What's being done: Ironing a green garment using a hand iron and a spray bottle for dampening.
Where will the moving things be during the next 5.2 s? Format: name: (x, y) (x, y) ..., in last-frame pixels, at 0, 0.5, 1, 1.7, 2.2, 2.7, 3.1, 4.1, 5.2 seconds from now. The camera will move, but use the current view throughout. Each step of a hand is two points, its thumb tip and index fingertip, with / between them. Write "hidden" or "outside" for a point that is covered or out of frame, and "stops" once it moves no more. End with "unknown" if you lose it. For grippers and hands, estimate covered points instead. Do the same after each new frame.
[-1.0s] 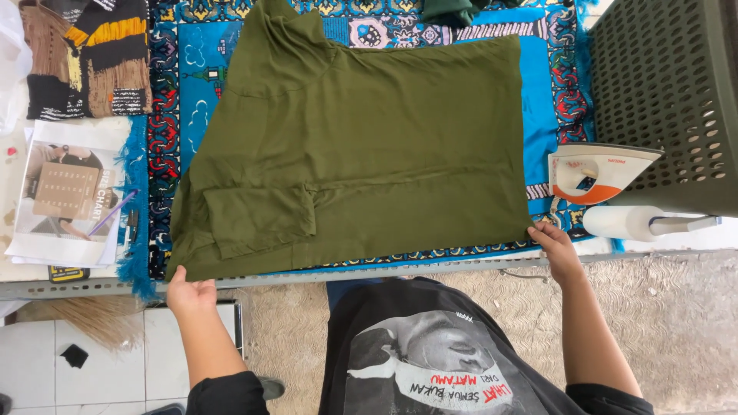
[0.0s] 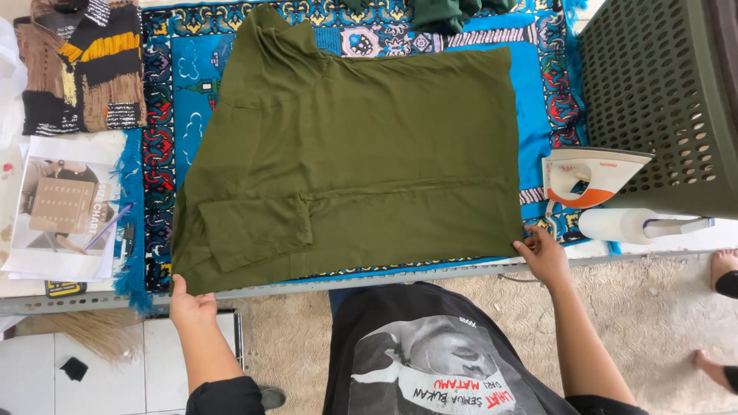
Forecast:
white spray bottle: (630, 225) (630, 225) (630, 225) (630, 225) (630, 225) (630, 225) (630, 225) (506, 279) (440, 264)
left hand: (173, 272)/(184, 272) (166, 275)/(164, 283) (178, 276)/(177, 283) (221, 253)/(195, 244) (283, 242)/(266, 222) (293, 241)/(265, 220) (290, 250)/(266, 228) (358, 273)/(355, 244) (357, 273)/(355, 245)
right hand: (514, 244)/(524, 229) (502, 249)/(503, 249) (513, 257)/(508, 254) (475, 227)/(497, 197) (472, 221)/(491, 194) (474, 218)/(492, 192) (559, 240)/(589, 247) (511, 261)/(516, 239) (432, 254)/(425, 253)

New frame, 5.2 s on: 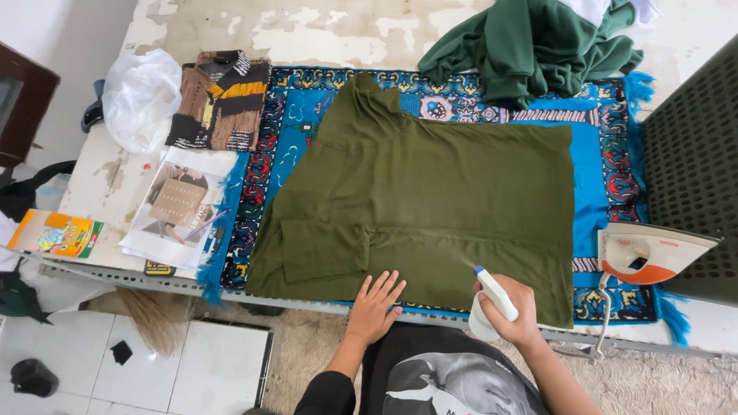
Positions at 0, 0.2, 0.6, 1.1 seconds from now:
white spray bottle: (489, 309) (482, 307) (510, 310) (550, 311)
right hand: (483, 296)/(476, 294) (472, 296)/(467, 292) (509, 291)/(505, 288) (555, 287)/(553, 286)

